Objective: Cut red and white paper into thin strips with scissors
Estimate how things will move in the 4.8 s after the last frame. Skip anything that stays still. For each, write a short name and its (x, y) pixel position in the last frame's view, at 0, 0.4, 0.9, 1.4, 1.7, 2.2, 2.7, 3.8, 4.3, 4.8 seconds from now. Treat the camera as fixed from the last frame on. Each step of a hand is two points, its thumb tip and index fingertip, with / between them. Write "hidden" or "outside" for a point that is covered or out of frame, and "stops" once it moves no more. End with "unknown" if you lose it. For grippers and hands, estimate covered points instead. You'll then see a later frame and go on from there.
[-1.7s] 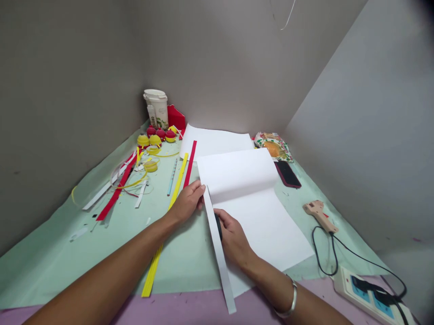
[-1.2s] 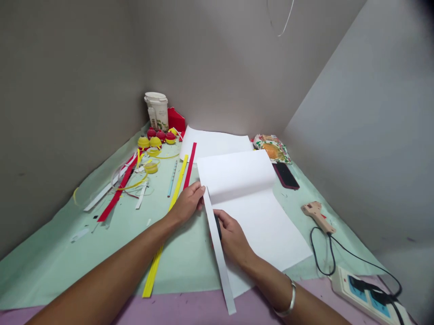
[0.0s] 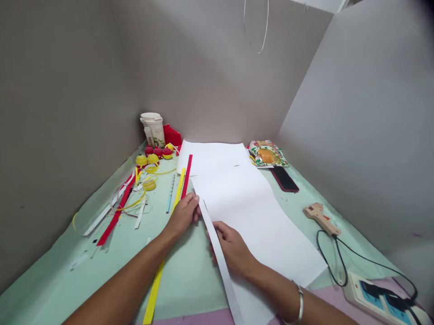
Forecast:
white paper sheet with partly cut strip: (251, 222) (252, 221) (250, 219) (249, 219) (249, 218) (248, 217) (247, 216) (243, 213) (239, 219) (233, 212)
black-handled scissors: (218, 232) (217, 231) (217, 229) (217, 229) (217, 229) (216, 228) (216, 229) (216, 227) (206, 236) (206, 235)
left hand: (201, 197)/(199, 209) (202, 197)/(199, 208) (202, 197)/(198, 209) (202, 197)/(198, 209) (202, 197)/(198, 209) (202, 197)/(199, 208) (202, 197)/(199, 208) (199, 196)/(196, 207) (198, 196)/(196, 206) (180, 171)/(174, 170)
right hand: (209, 234)/(203, 230) (210, 234)/(203, 230) (209, 234)/(203, 228) (206, 233)/(202, 229) (209, 234)/(202, 229) (211, 234)/(201, 227) (210, 232)/(201, 226) (205, 228)/(203, 224) (200, 233)/(204, 234) (202, 233)/(214, 235)

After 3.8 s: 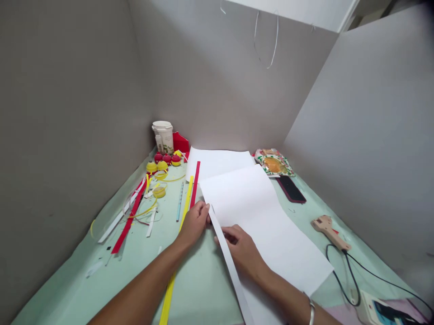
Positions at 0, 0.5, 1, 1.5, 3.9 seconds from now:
white paper sheet with partly cut strip: (258, 226) (253, 231) (247, 224) stops
black-handled scissors: (227, 237) (218, 246) (217, 245) (216, 241) hidden
cream travel cup: (164, 141) (164, 141) (164, 141) (161, 140) (221, 219)
cream cup lid with strap: (162, 125) (162, 125) (162, 125) (158, 125) (224, 191)
left hand: (210, 204)/(207, 216) (209, 204)/(207, 214) (191, 179)/(185, 177) (165, 145)/(159, 144) (245, 231)/(234, 196)
right hand: (217, 238)/(214, 233) (212, 243)/(215, 244) (213, 242)/(225, 245) (215, 240)/(228, 246) (206, 213)/(210, 174)

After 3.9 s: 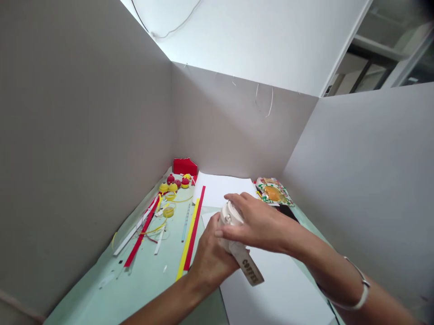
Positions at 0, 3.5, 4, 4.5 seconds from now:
cream travel cup: (228, 239) hidden hidden (232, 269)
cream cup lid with strap: (233, 215) hidden hidden (297, 253)

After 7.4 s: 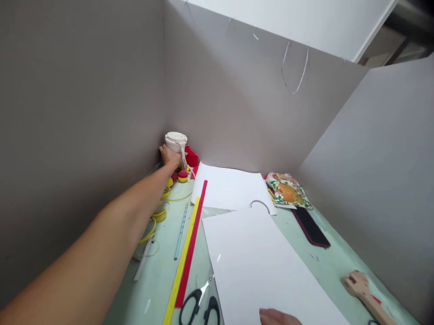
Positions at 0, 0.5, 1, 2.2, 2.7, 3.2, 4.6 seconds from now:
black-handled scissors: (205, 296) (205, 296) (205, 296) (205, 296) (211, 298) (216, 300) (220, 283)
left hand: (191, 150)/(179, 146) (186, 156)/(172, 151) (234, 215)/(229, 220) unknown

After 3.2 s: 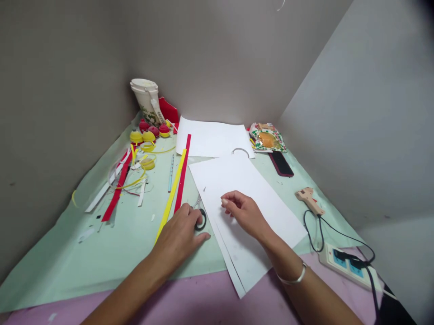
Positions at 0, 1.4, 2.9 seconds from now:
black-handled scissors: (199, 212) (201, 202) (207, 200)
left hand: (205, 232)/(200, 226) (201, 188)/(198, 192) (205, 188)/(208, 197)
right hand: (224, 201)/(222, 201) (211, 202)/(204, 209) (207, 204)/(206, 210)

